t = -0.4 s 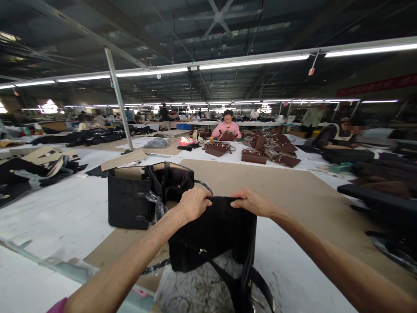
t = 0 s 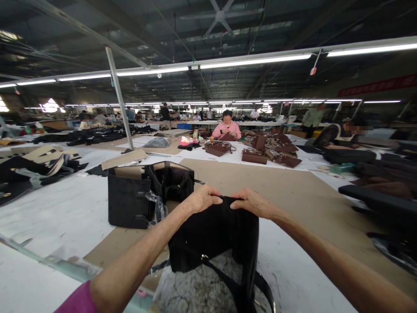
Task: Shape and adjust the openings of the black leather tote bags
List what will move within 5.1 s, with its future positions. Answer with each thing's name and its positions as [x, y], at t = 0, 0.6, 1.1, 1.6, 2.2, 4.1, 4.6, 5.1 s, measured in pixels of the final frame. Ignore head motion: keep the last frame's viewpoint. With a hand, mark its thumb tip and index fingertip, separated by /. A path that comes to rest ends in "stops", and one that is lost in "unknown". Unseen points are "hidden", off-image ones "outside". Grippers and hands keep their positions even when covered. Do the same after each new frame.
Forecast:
black leather tote bag: [215, 239] [216, 237] [216, 240] [217, 242] [219, 243] [203, 233] [202, 275] [197, 264]
left hand: [221, 202]/[223, 205] [223, 198]/[224, 203] [223, 197]/[224, 202] [224, 200]/[223, 206] [184, 218]/[185, 228] [153, 240]/[166, 217] [162, 237]/[179, 213] [153, 235]/[172, 217]
right hand: [232, 207]/[237, 210] [227, 197]/[240, 203] [229, 197]/[235, 205] [230, 199]/[237, 206] [233, 201]/[235, 209] [228, 234]/[223, 231] [300, 239]/[289, 236] [230, 254]/[229, 249]

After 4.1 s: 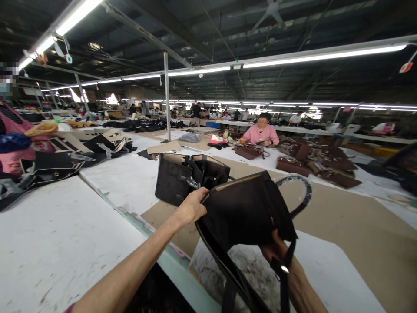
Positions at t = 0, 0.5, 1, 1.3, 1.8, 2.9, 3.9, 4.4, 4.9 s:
black leather tote bag: [242, 222] [247, 252] [243, 243] [230, 233] [237, 236] [230, 235] stops
left hand: [204, 214]/[212, 199] [213, 213]/[225, 199] [207, 209]/[220, 200] [200, 207]/[211, 190] [243, 209]/[250, 207] [230, 199]/[229, 203] [227, 206]/[230, 204] [229, 203]/[230, 208] [230, 205]/[231, 210]
right hand: [266, 231]/[259, 228] [360, 258]/[342, 253] [275, 245]/[271, 242] [268, 226]/[259, 219] [265, 225]/[260, 220] [253, 208]/[250, 205] [269, 211]/[267, 215] [271, 210]/[269, 216] [259, 207]/[261, 209]

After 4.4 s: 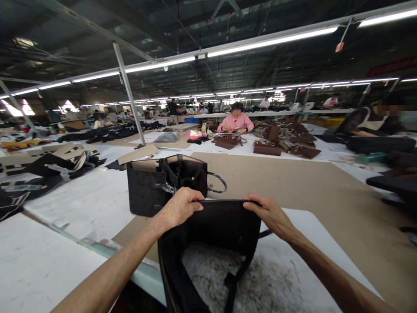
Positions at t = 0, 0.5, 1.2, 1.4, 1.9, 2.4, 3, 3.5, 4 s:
black leather tote bag: [208, 242] [208, 245] [218, 244] [239, 246] [231, 257] [235, 250] [237, 251] [237, 250] [239, 246]
left hand: [201, 207]/[205, 211] [203, 209]/[206, 213] [204, 199]/[206, 191] [212, 226]/[194, 189] [181, 219]/[199, 211] [195, 205]/[208, 194] [209, 204]/[219, 204] [213, 200]/[212, 205] [214, 198]/[214, 202]
right hand: [246, 204]/[245, 209] [235, 202]/[237, 204] [213, 200]/[220, 206] [225, 199]/[233, 204] [239, 206]/[250, 211] [241, 205]/[251, 212] [242, 205]/[250, 211] [242, 204]/[250, 211] [236, 200]/[240, 200]

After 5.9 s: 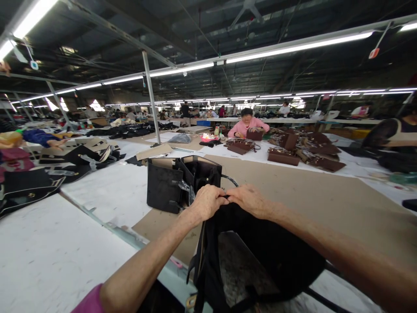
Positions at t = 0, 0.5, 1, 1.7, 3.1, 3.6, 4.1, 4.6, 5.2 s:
black leather tote bag: [251, 248] [267, 259] [250, 261] [245, 261] [237, 266] [236, 265] [238, 262] [240, 262] [237, 259]
left hand: [226, 201]/[224, 204] [215, 248]/[200, 212] [192, 235]/[196, 226] [188, 228]/[195, 224] [189, 233]/[194, 228] [212, 227]/[210, 225] [222, 223]/[213, 228] [222, 217]/[212, 228] [217, 217]/[212, 224]
right hand: [228, 198]/[231, 202] [246, 198]/[250, 204] [247, 206]/[249, 211] [249, 210]/[250, 213] [218, 218]/[221, 223] [220, 217]/[220, 217] [236, 214]/[232, 209] [238, 213]/[240, 220] unknown

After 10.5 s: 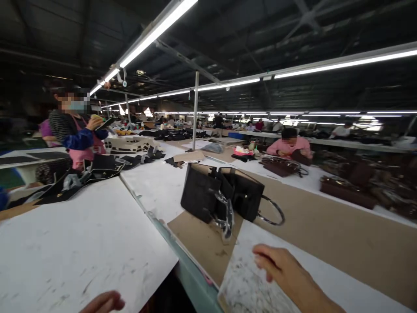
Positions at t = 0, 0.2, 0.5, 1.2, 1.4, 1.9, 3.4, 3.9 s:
black leather tote bag: [201, 193] [201, 193] [201, 193] [198, 190] [199, 201] [194, 217] [177, 216] [180, 233]
black leather tote bag: [242, 194] [242, 194] [241, 193] [243, 201] [258, 197] [294, 204] [283, 217] [283, 217]
right hand: [258, 261]/[255, 267] [239, 227]/[239, 226] [220, 217]/[216, 220] [270, 209]/[263, 214] [290, 205]/[283, 207] [310, 220]/[314, 232] [186, 232]/[183, 237] [201, 216]/[204, 200]

